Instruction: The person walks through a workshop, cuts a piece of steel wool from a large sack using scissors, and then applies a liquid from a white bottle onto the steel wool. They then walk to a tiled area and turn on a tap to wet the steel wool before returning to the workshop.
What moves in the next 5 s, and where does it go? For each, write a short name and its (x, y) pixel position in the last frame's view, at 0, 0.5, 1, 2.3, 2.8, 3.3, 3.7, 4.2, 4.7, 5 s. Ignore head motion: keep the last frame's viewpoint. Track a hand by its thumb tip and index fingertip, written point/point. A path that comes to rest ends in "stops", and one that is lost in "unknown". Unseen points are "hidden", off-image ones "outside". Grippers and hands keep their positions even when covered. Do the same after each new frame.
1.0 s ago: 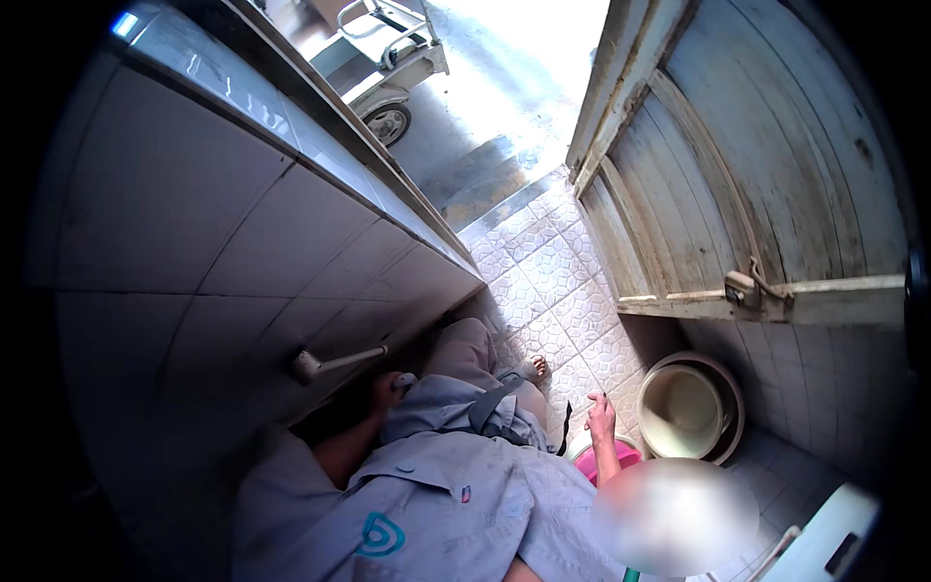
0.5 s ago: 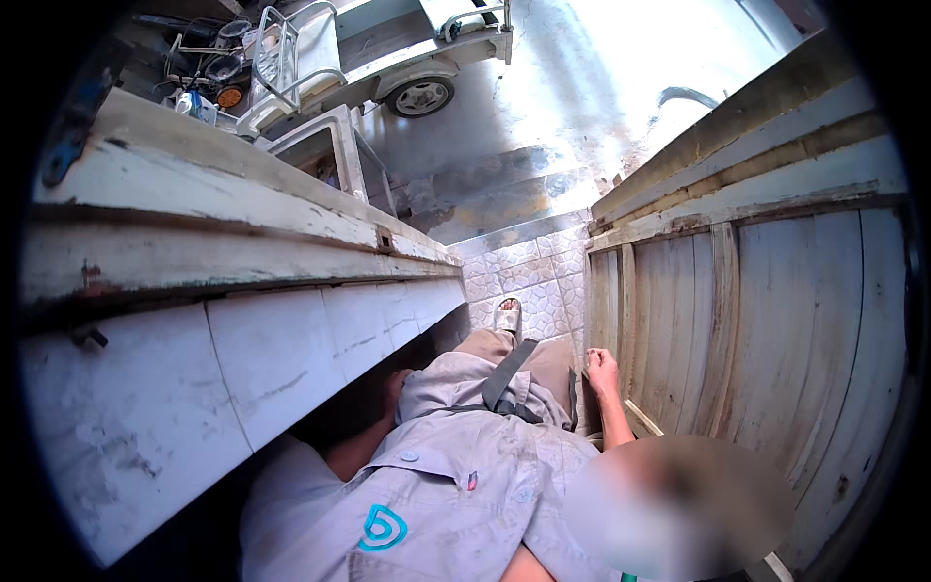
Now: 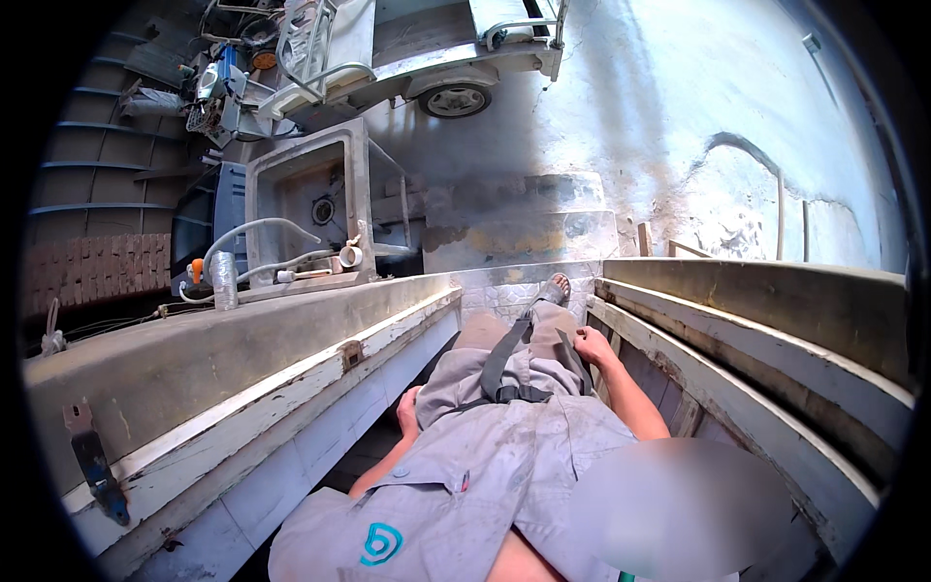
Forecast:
small white bottle: (405, 348) (447, 308) (435, 211) (440, 138) (531, 90) (603, 63) (731, 69) (767, 116) (826, 161) (839, 192)
dark steel wool clump: (495, 39) (495, 39) (495, 39) (481, 26) (683, 53) (733, 118) (761, 166) (783, 216) (810, 257) (822, 278)
left hand: (427, 398)/(422, 389) (452, 312)/(440, 304) (439, 212)/(432, 208) (442, 137)/(437, 136) (508, 89)/(506, 86) (607, 67)/(605, 65) (730, 71)/(731, 69) (768, 118)/(768, 116) (826, 163)/(826, 161) (839, 194)/(839, 192)
right hand: (577, 340)/(579, 336) (599, 220)/(593, 217) (612, 210)/(612, 215) (489, 22)/(489, 23) (693, 46)/(690, 42) (749, 122)/(745, 123) (729, 165)/(726, 164) (796, 213)/(789, 216) (797, 221)/(792, 221) (817, 246)/(812, 246)

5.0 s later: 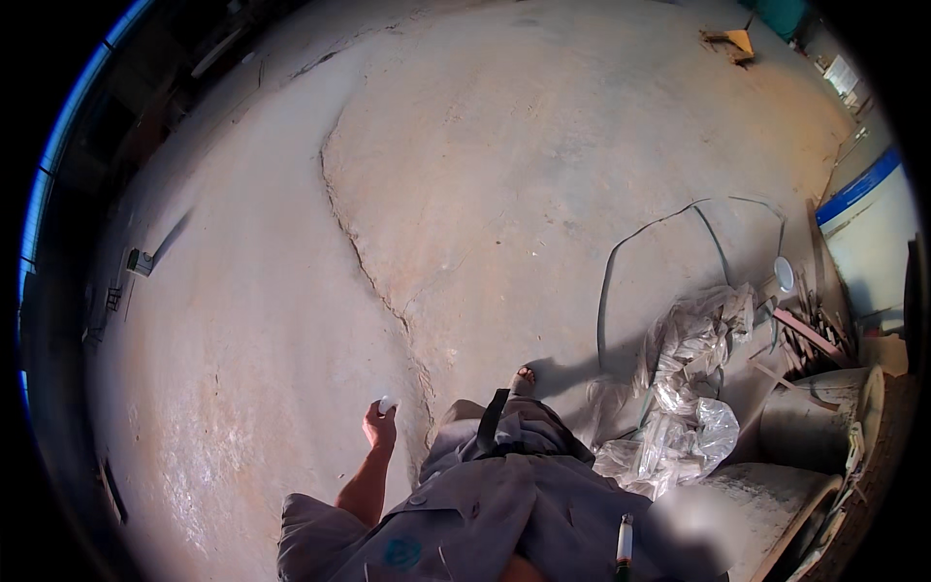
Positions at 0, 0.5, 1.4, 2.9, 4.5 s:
small white bottle: (386, 406) (432, 279) (509, 94) outside outside
dark steel wool clump: (630, 400) (628, 261) (649, 93) hidden (680, 6)
left hand: (393, 410)/(385, 404) (437, 279)/(429, 277) (514, 93)/(507, 95) outside outside
right hand: (592, 471)/(596, 479) (629, 243)/(631, 258) (648, 84)/(648, 93) (661, 44)/(663, 49) (681, 5)/(681, 8)

